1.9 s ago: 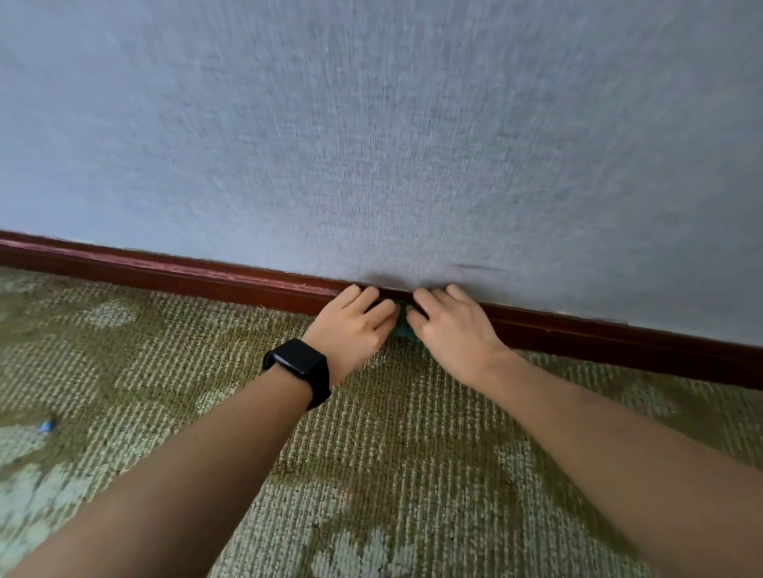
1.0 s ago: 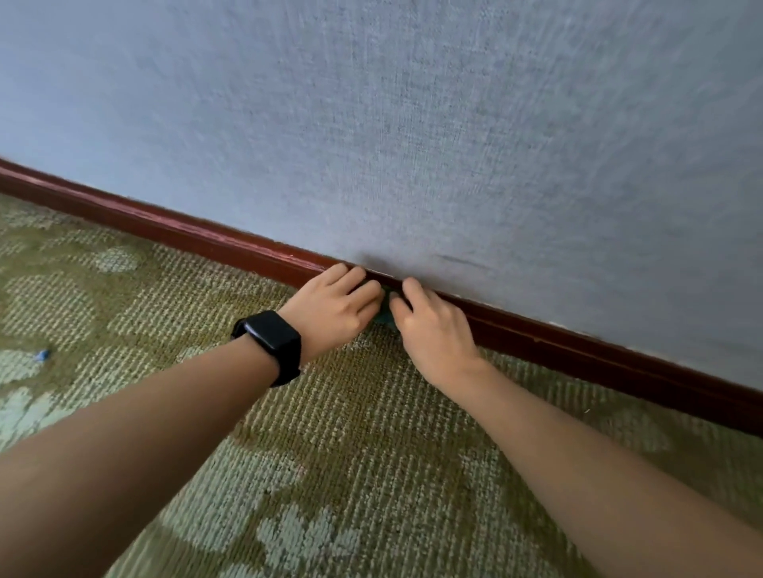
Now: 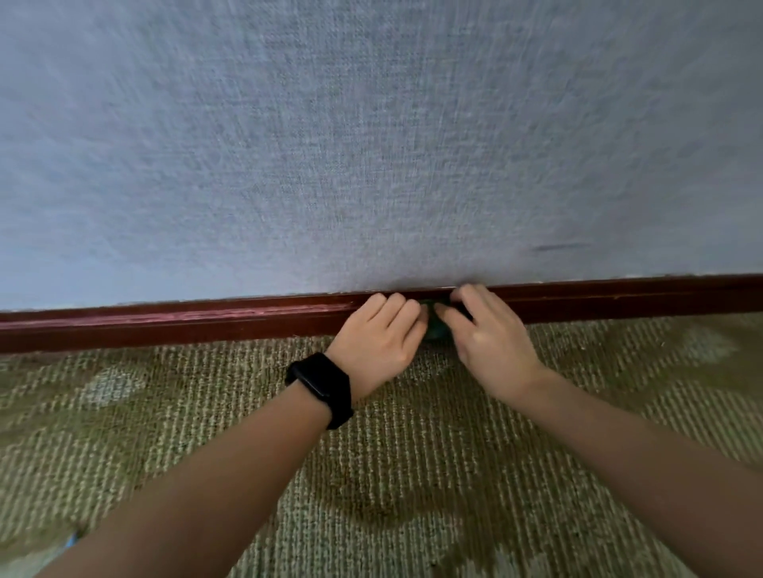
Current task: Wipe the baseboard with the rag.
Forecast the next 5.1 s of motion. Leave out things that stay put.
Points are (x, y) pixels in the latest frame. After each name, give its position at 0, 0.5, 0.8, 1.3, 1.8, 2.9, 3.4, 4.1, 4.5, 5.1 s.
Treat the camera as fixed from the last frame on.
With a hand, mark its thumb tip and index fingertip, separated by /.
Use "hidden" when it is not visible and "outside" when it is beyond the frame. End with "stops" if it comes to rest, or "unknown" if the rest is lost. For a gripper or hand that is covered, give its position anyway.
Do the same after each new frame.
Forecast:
dark green rag: (434, 322) (402, 323) (336, 327) (367, 325) (286, 330) (220, 335) (236, 336) (280, 332) (267, 332) (320, 328)
left hand: (410, 314)/(413, 302) (377, 316)/(380, 310) (311, 321)/(319, 310) (335, 317)/(347, 305) (258, 323)/(271, 305) (184, 327)/(207, 314) (193, 329)/(216, 310) (244, 321)/(259, 308) (231, 321)/(250, 308) (291, 314)/(305, 306)
right hand: (459, 324)/(450, 308) (431, 318)/(418, 310) (363, 331)/(357, 323) (403, 336)/(387, 314) (311, 326)/(310, 328) (253, 336)/(242, 325) (282, 354)/(259, 328) (319, 334)/(303, 317) (302, 333)/(289, 318) (347, 316)/(338, 312)

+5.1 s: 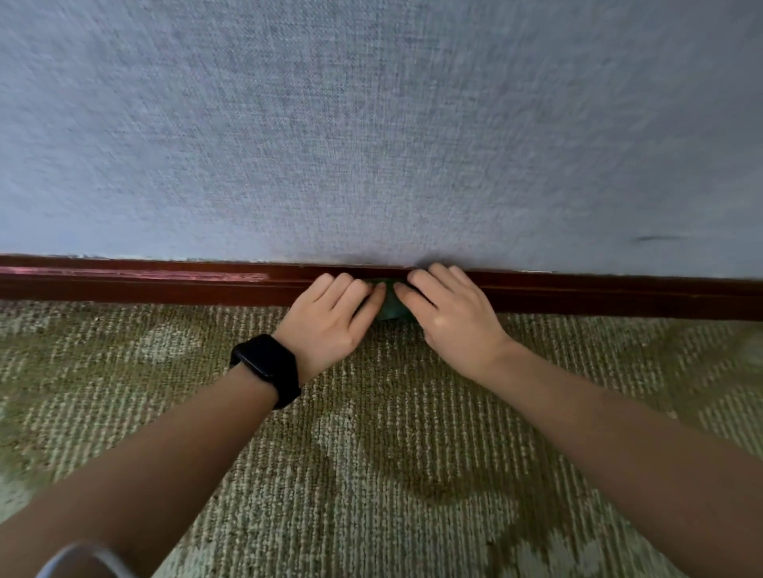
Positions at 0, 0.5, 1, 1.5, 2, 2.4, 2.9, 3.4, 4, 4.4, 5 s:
dark green rag: (391, 301) (378, 304) (334, 301) (361, 302) (303, 300) (297, 298) (271, 304) (289, 298) (265, 294) (260, 291) (244, 299)
left hand: (367, 285)/(373, 278) (355, 286)/(359, 277) (303, 287)/(322, 273) (331, 294)/(344, 279) (269, 289)/(283, 275) (256, 285)/(278, 273) (232, 304)/(238, 289) (237, 306)/(242, 277) (220, 286)/(232, 285) (212, 273)/(240, 279) (199, 288)/(217, 285)
right hand: (423, 292)/(407, 288) (411, 290)/(396, 288) (366, 298)/(357, 292) (394, 300)/(382, 290) (340, 301)/(327, 284) (333, 301)/(321, 288) (322, 324)/(301, 294) (320, 285)/(297, 261) (285, 296)/(277, 274) (296, 302)/(284, 275) (299, 317)/(271, 289)

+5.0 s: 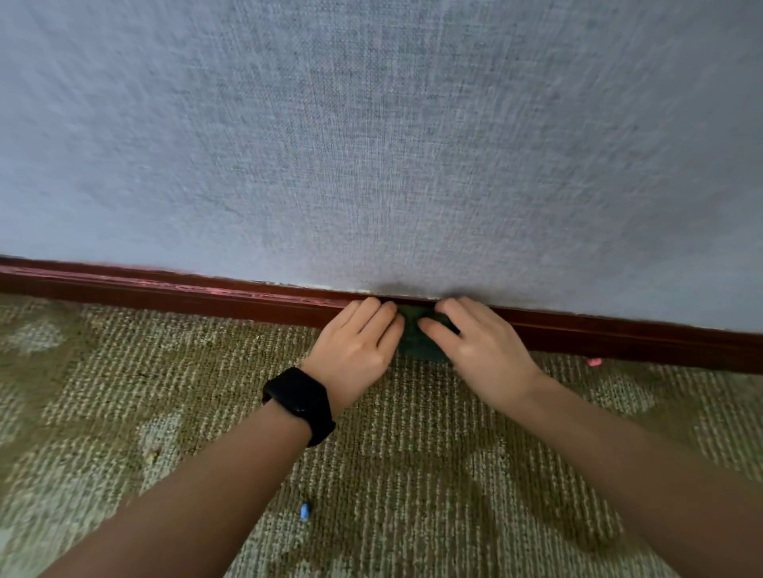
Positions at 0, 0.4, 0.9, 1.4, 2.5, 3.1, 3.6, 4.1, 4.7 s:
dark green rag: (416, 333) (431, 330) (442, 330) (407, 327) (326, 323) (320, 322) (384, 328) (359, 326) (295, 330)
left hand: (389, 321)/(392, 317) (400, 320)/(398, 324) (410, 315)/(406, 315) (379, 317)/(372, 317) (282, 310)/(293, 304) (274, 305)/(285, 307) (346, 312)/(349, 319) (315, 313)/(328, 313) (232, 340)/(247, 320)
right hand: (460, 353)/(439, 325) (472, 357)/(455, 324) (472, 343)/(462, 320) (426, 342)/(424, 309) (377, 353)/(353, 307) (369, 347)/(345, 305) (440, 359)/(409, 313) (409, 352)/(384, 308) (334, 341)/(305, 308)

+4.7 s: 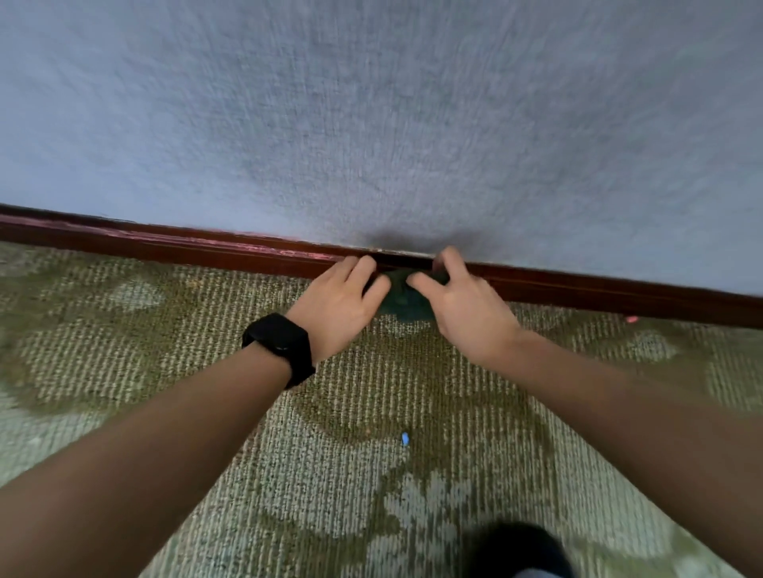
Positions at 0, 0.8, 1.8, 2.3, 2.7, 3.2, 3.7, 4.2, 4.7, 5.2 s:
dark green rag: (404, 294) (382, 309) (329, 284) (338, 284) (389, 290) (305, 281) (248, 271) (327, 273) (327, 269) (296, 267)
left hand: (349, 303)/(362, 286) (341, 279)/(337, 266) (298, 281)/(298, 270) (306, 281)/(307, 270) (352, 290)/(358, 276) (272, 274)/(274, 262) (215, 267)/(221, 260) (290, 264)/(294, 249) (292, 263)/(296, 248) (263, 258)/(265, 247)
right hand: (439, 304)/(411, 275) (408, 279)/(420, 273) (346, 280)/(335, 258) (355, 280)/(346, 258) (402, 288)/(392, 265) (320, 280)/(312, 256) (264, 264)/(252, 246) (343, 272)/(335, 247) (345, 269)/(333, 244) (314, 268)/(306, 243)

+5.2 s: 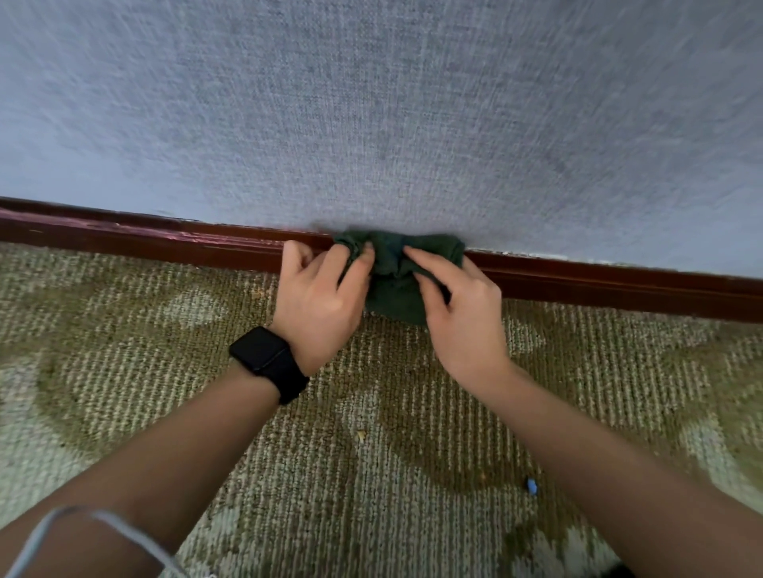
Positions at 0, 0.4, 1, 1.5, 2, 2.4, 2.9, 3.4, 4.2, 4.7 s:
dark green rag: (397, 273) (364, 267) (356, 263) (388, 270) (344, 271) (334, 275) (327, 276) (358, 281) (275, 262) (278, 259)
left hand: (355, 262)/(357, 248) (320, 257)/(322, 248) (310, 260)/(315, 251) (341, 257)/(345, 247) (296, 268)/(303, 254) (292, 273)/(299, 261) (282, 271)/(289, 265) (309, 272)/(316, 266) (242, 277)/(230, 234) (236, 298)/(246, 261)
right hand: (421, 274)/(411, 242) (384, 265)/(370, 235) (372, 264)/(359, 233) (408, 270)/(391, 237) (362, 272)/(348, 244) (352, 277)/(337, 250) (344, 278)/(328, 250) (376, 286)/(360, 255) (331, 290)/(313, 251) (312, 261)/(288, 226)

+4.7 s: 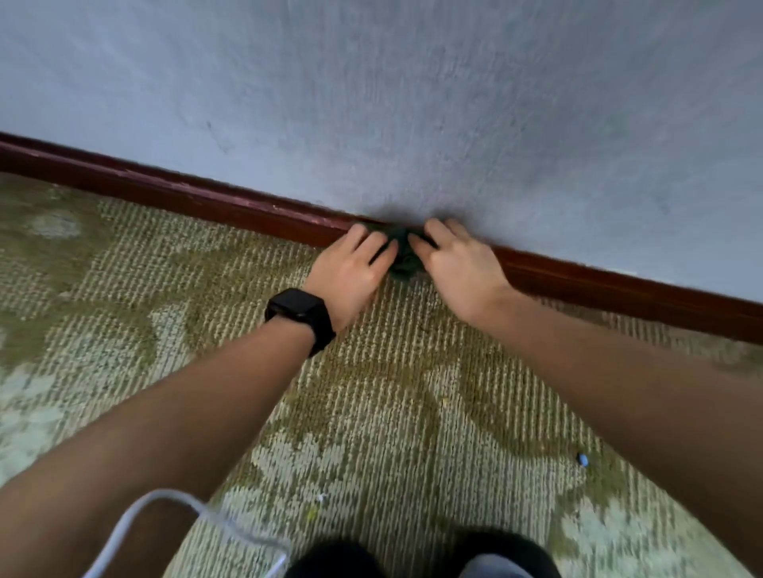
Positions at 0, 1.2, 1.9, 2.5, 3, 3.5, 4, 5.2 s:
dark green rag: (402, 250) (394, 251) (349, 241) (340, 239) (340, 239) (354, 243) (339, 238) (250, 218)
left hand: (363, 277)/(377, 249) (371, 265)/(376, 263) (321, 252)/(335, 244) (307, 234)/(323, 222) (313, 232)/(324, 224) (328, 231)/(334, 230) (308, 238)/(317, 231) (217, 214)/(231, 207)
right hand: (431, 255)/(411, 224) (430, 273)/(416, 241) (384, 261)/(369, 228) (375, 260)/(361, 229) (368, 263)/(354, 237) (392, 276)/(376, 241) (376, 265)/(357, 220) (308, 249)/(284, 219)

